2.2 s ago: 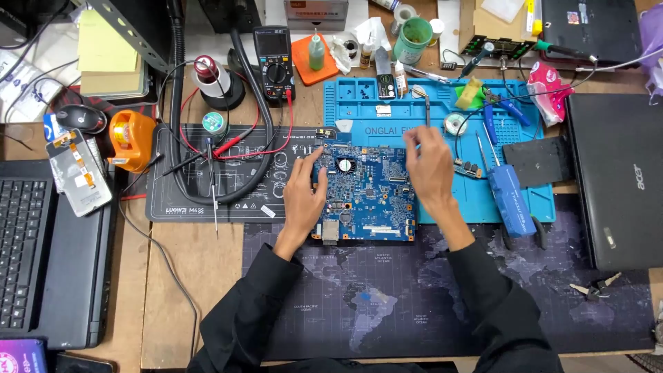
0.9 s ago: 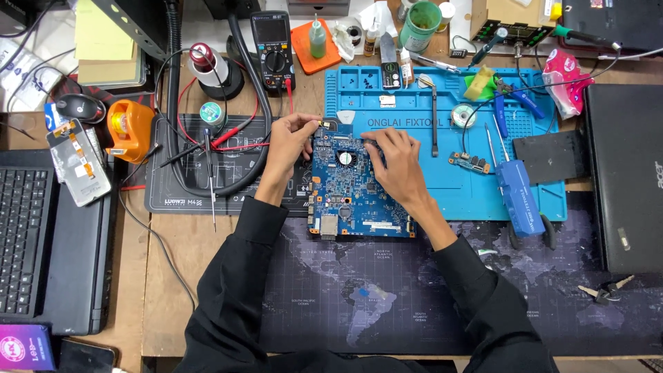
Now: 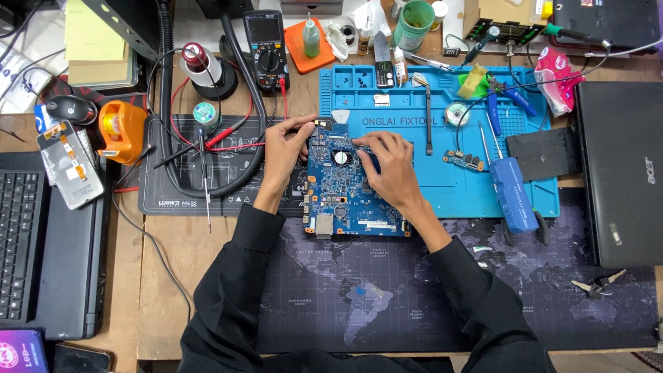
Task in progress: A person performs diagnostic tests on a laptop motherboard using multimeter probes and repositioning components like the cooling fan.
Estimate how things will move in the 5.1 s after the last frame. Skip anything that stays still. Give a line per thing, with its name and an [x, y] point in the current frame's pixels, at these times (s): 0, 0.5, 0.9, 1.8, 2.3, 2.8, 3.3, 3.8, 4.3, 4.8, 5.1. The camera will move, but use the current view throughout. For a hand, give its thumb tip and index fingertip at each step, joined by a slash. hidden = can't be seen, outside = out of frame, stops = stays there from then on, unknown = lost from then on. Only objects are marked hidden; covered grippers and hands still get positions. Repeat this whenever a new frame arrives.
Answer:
blue laptop motherboard with cooling fan: [356, 185] [363, 189] [364, 189] [357, 183] [304, 178] [359, 175] [366, 179] stops
blue electric rotary tool with metal shaft: [512, 194] [512, 194] [512, 194] [512, 194] [512, 194] [512, 194] [512, 194] [512, 194] [520, 184] [534, 167] [531, 167]
flat metal pry tool: [428, 115] [432, 112] [441, 109] [439, 115] stops
left hand: [312, 126]/[313, 114] [325, 137]/[320, 116] [334, 140]/[328, 120] [343, 154]/[307, 127] [302, 142]/[299, 134] [282, 140]/[296, 144] [321, 160]/[315, 149] [355, 170]/[339, 144] [457, 195]/[461, 175] [490, 195]/[512, 189] [462, 201]/[511, 199]
right hand: [361, 152]/[354, 142] [428, 136]/[434, 123] [439, 130]/[440, 118] [426, 141]/[424, 107] [380, 146]/[387, 124] [412, 162]/[412, 145] [411, 163]/[423, 144] [437, 167]/[443, 150] [514, 189]/[538, 166] [523, 178]/[554, 154] [519, 179]/[553, 155]

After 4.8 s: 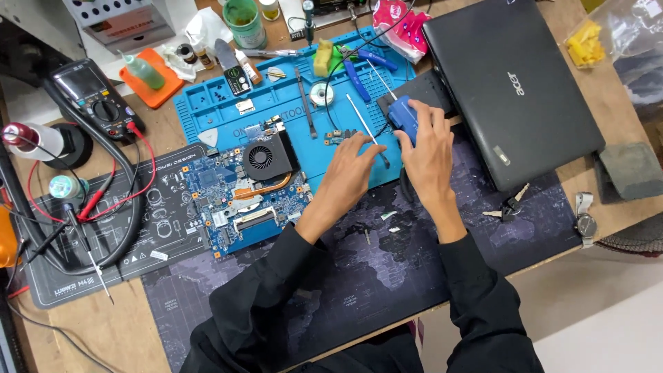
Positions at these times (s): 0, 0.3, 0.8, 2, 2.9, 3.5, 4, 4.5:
blue electric rotary tool with metal shaft: [407, 119] [404, 120] [416, 130] stops
dark-handled precision screwdriver: [88, 252] [88, 252] [88, 252] [88, 252] [199, 158] [243, 134] [260, 84] [256, 90]
left hand: [370, 163]/[386, 149] [343, 179]/[383, 161] [313, 162]/[332, 152] [59, 255]/[54, 246] [170, 204]/[170, 202] [207, 162]/[210, 162] [198, 128]/[203, 126] [205, 125]/[208, 121]
right hand: [398, 134]/[411, 103] [393, 136]/[409, 104] [345, 137]/[344, 131] [105, 231]/[83, 226] [183, 158]/[188, 153] [230, 135]/[233, 130] [244, 83]/[243, 81] [241, 87]/[237, 85]

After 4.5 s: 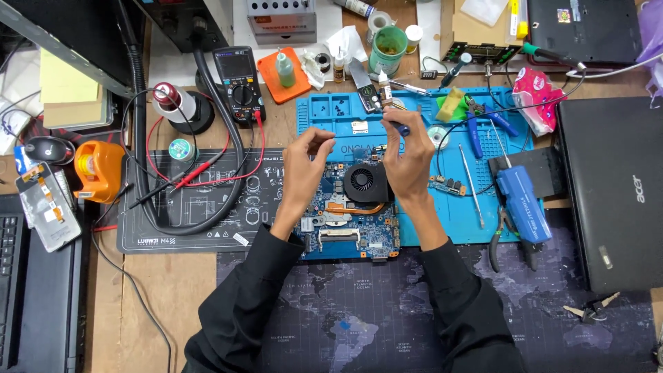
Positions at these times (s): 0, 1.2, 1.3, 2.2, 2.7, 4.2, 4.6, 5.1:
dark-handled precision screwdriver: [398, 125] [411, 116] [412, 115] [419, 113] [420, 112] [414, 114] [406, 121] [359, 172]
left hand: [332, 140]/[336, 136] [314, 101]/[318, 98] [309, 98]/[316, 93] [297, 113]/[313, 111] [299, 115]/[318, 112] [300, 117]/[322, 114] [299, 156]/[317, 145] [301, 188]/[314, 170]
right hand: [389, 120]/[386, 117] [400, 108]/[396, 108] [402, 109]/[399, 106] [408, 109]/[406, 104] [409, 108]/[407, 104] [404, 110]/[403, 103] [393, 126]/[410, 102] [354, 178]/[373, 154]

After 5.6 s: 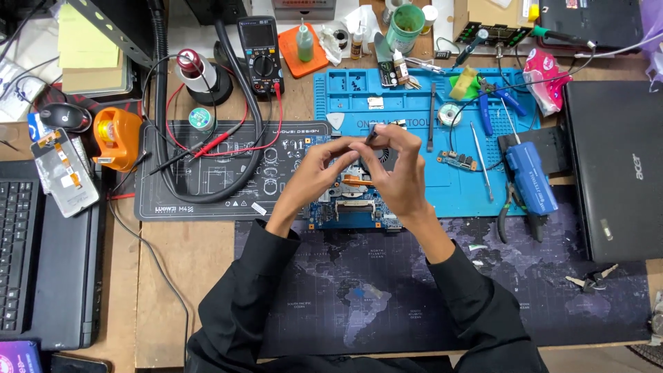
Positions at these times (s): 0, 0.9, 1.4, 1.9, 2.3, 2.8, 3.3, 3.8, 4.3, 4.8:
dark-handled precision screwdriver: [369, 138] [373, 127] [370, 129] [373, 131] [367, 131] [367, 134] [366, 137] [353, 158] [351, 163] [342, 170]
left hand: [355, 154]/[369, 143] [371, 152]/[376, 134] [375, 153]/[373, 146] [373, 154]/[376, 153] [378, 159]/[368, 143] [371, 155]/[373, 149] [362, 157]/[367, 152] [348, 177]/[356, 170] [344, 175]/[358, 178] [346, 185]/[345, 186]
right hand: [360, 146]/[382, 124] [371, 131]/[381, 122] [368, 133]/[377, 123] [372, 134]/[380, 125] [367, 137]/[378, 128] [368, 140]/[373, 124] [368, 146]/[370, 124] [358, 167]/[360, 146] [351, 170]/[360, 156] [340, 178]/[344, 173]

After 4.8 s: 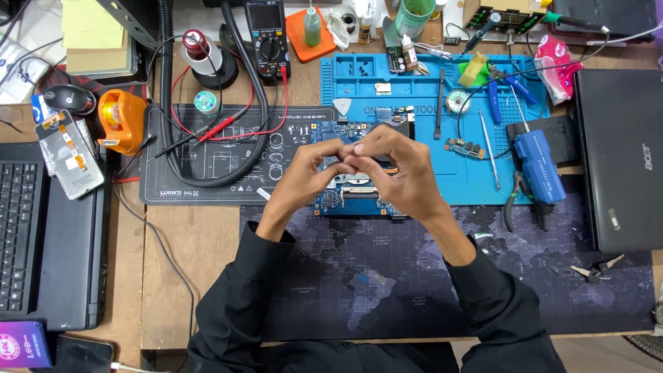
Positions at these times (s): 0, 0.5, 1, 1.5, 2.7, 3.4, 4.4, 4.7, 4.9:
dark-handled precision screwdriver: [351, 152] [352, 151] [348, 153] [349, 149] [353, 156] [408, 151] [396, 155] [396, 154] [400, 149]
left hand: [354, 168]/[353, 170] [358, 167]/[360, 163] [354, 169]/[360, 162] [351, 172]/[359, 168] [360, 165]/[350, 160] [397, 169]/[406, 163] [393, 169]/[391, 170] [397, 174]/[390, 161] [390, 168]/[403, 155]
right hand: [349, 159]/[354, 154] [357, 152]/[360, 144] [350, 158]/[349, 154] [354, 156]/[353, 151] [352, 163]/[360, 147] [413, 155]/[423, 138] [390, 158]/[400, 154] [391, 158]/[412, 154] [404, 148]/[410, 141]

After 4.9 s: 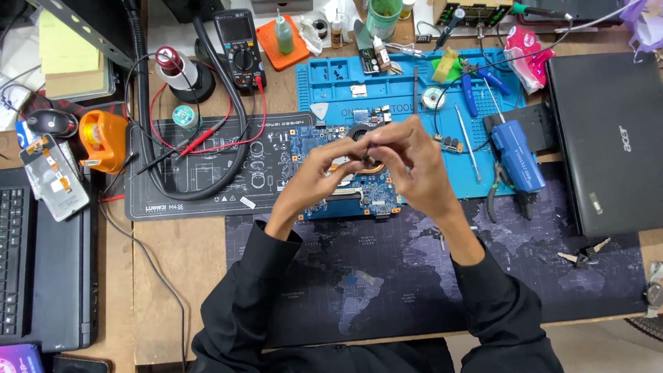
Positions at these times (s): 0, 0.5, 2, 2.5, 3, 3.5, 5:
dark-handled precision screwdriver: [370, 149] [367, 150] [363, 149] [364, 152] [367, 140] [350, 172] [370, 120]
left hand: [363, 168]/[374, 155] [363, 166]/[376, 144] [373, 179]/[370, 161] [360, 170]/[364, 157] [323, 183]/[319, 175] [319, 190]/[318, 179] [323, 174]/[324, 168]
right hand: [372, 148]/[376, 141] [372, 149]/[372, 142] [362, 155]/[369, 144] [355, 165]/[368, 147] [373, 140]/[378, 124] [366, 176]/[366, 172] [379, 121]/[370, 117]

